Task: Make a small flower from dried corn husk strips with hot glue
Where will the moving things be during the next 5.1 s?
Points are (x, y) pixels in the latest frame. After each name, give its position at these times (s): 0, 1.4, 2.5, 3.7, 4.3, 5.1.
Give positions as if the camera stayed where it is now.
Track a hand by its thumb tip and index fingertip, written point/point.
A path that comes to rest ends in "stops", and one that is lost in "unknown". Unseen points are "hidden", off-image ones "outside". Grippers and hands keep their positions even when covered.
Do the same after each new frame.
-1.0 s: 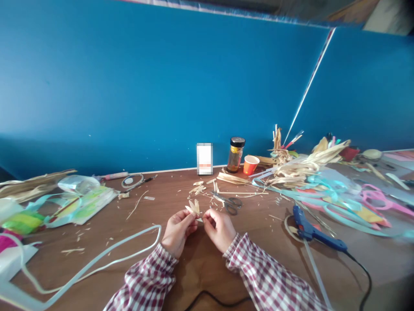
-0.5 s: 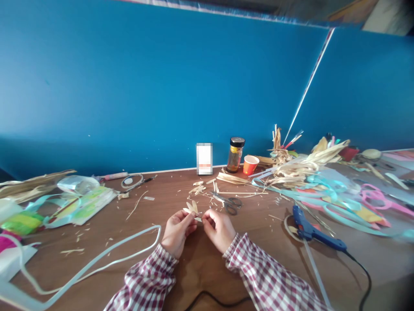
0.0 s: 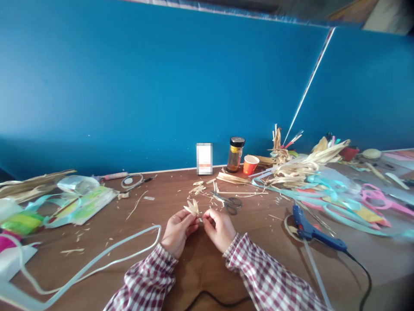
right hand: (205, 219)/(203, 223) (206, 219)/(203, 224) (205, 217)/(204, 222) (204, 219)/(203, 222) (206, 214)/(205, 220) (206, 212)/(202, 215)

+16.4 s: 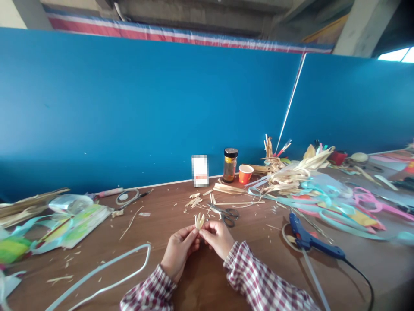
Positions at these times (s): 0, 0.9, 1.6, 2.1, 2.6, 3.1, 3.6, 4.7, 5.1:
small corn husk flower: (199, 222) (189, 220) (189, 220) (188, 220) (190, 211) (192, 215) stops
small corn husk petal: hidden (197, 231) (201, 225) (203, 218) (201, 213) hidden hidden hidden hidden
left hand: (201, 230)/(201, 229) (192, 226)/(191, 227) (192, 226)/(192, 228) (193, 226)/(190, 226) (195, 216)/(192, 217) (196, 221)/(194, 222) (196, 222)/(195, 222) (199, 222)/(197, 223) (198, 223)/(197, 224)
right hand: (200, 230)/(200, 235) (201, 236)/(201, 236) (203, 230)/(203, 228) (205, 222)/(204, 226) (199, 218)/(200, 219) stops

